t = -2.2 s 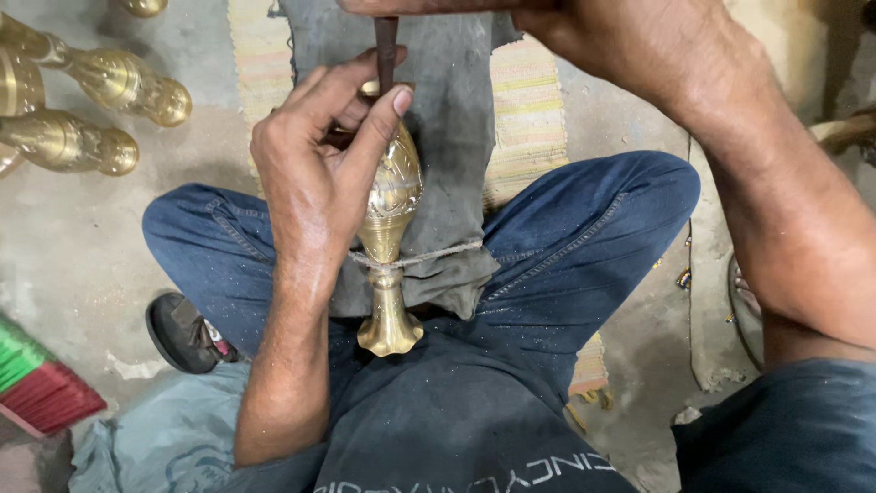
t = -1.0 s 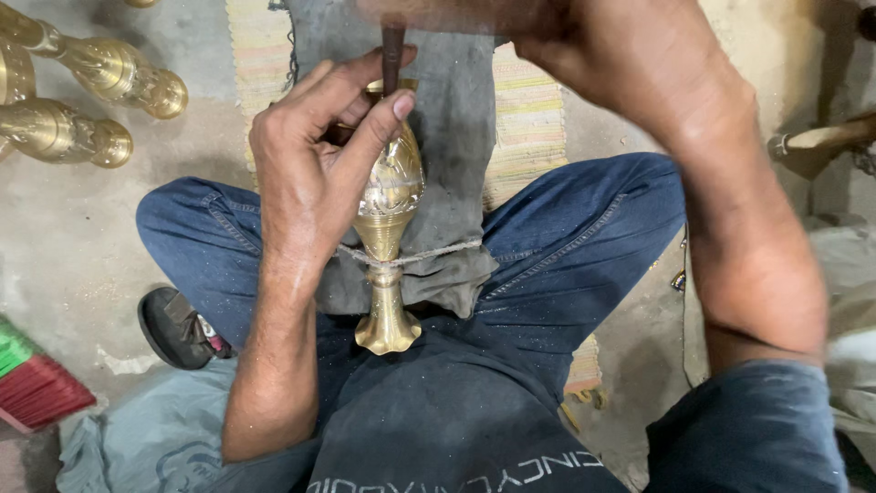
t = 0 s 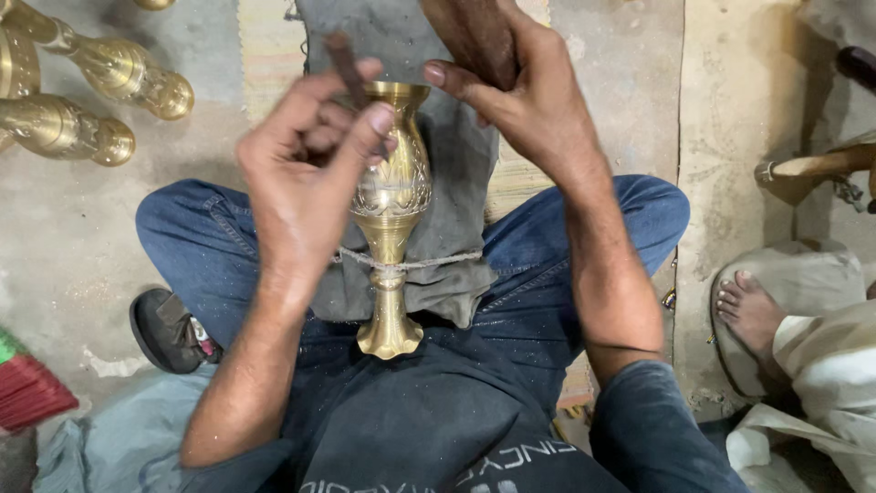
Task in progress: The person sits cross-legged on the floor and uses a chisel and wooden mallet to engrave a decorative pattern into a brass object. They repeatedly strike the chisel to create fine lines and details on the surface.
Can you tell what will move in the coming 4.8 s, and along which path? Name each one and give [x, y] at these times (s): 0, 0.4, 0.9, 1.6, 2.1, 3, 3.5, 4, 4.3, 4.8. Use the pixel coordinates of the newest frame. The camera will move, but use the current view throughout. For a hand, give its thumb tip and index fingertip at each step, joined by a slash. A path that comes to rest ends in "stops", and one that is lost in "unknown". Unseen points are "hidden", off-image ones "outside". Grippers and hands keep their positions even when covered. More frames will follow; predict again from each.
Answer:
brown metal chisel: [359, 93] [390, 85] [401, 90] [364, 84] [366, 86] [376, 85] [378, 91] stops
wooden mallet: [474, 34] [468, 20] [489, 14] [490, 22] [441, 26] [469, 29] [498, 30] [460, 34] [465, 34] [484, 36]
left hand: [382, 118]/[366, 73] [410, 110]/[394, 61] [406, 121]/[400, 78] [377, 116]/[372, 76] [377, 114]/[375, 73] [389, 112]/[385, 70] [388, 114]/[382, 73] [394, 113]/[385, 74] stops
right hand: [430, 81]/[451, 14] [480, 71]/outside [491, 44]/[522, 2] [468, 50]/[506, 41] [459, 56]/[493, 36] [456, 46]/[498, 40] [464, 49]/[489, 52] [465, 59]/[485, 40] [469, 49]/[493, 53] [466, 45]/[503, 42]

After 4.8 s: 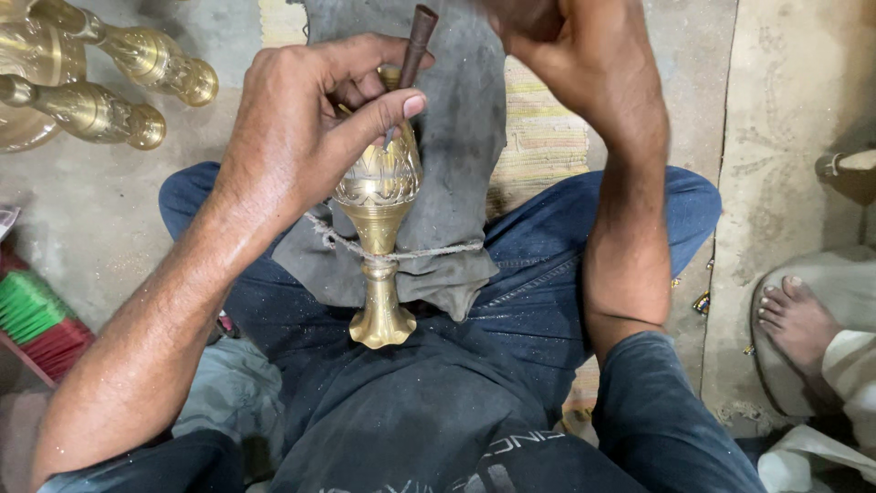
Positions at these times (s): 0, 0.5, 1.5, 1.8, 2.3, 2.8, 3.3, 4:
wooden mallet: [520, 16] [538, 15] [481, 7] [544, 12] [488, 12] [498, 12] [542, 18] [561, 13]
right hand: [500, 26]/[540, 22] [510, 33]/[539, 31] [519, 39]/[542, 16] [510, 39]/[545, 22] [513, 28]/[561, 28] [525, 36]/[556, 22] [525, 40]/[562, 21] [528, 38]/[568, 38]

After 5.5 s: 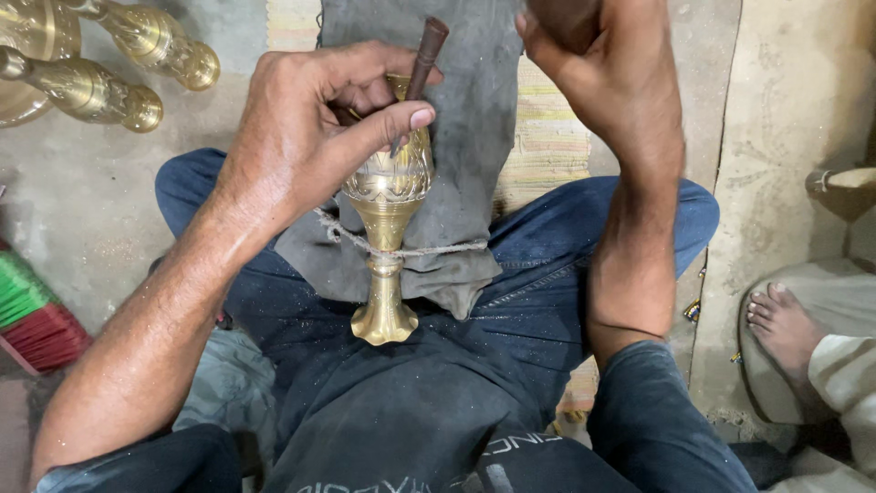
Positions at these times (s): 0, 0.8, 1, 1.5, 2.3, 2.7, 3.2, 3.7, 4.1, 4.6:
brown metal chisel: [413, 88] [413, 75] [415, 72] [418, 75] [423, 74] [412, 67] [419, 71] [417, 71] [417, 72] [424, 64]
wooden mallet: [564, 21] [535, 13] [595, 12] [557, 21] [539, 23] [560, 25] [531, 16] [559, 22] [537, 22] [548, 22]
left hand: [423, 117]/[421, 76] [416, 105]/[418, 70] [424, 101]/[422, 63] [419, 103]/[422, 70] [429, 101]/[431, 58] [417, 95]/[420, 50] [424, 100]/[426, 65] [420, 95]/[424, 60] [424, 97]/[429, 61] [429, 96]/[429, 66]
right hand: [535, 57]/[546, 6] [520, 29]/outside [535, 7]/[554, 18] [509, 38]/[546, 31] [526, 59]/[535, 9] [526, 35]/[568, 16] [517, 43]/[559, 22] [510, 43]/[533, 26] [515, 59]/outside [513, 33]/[562, 33]

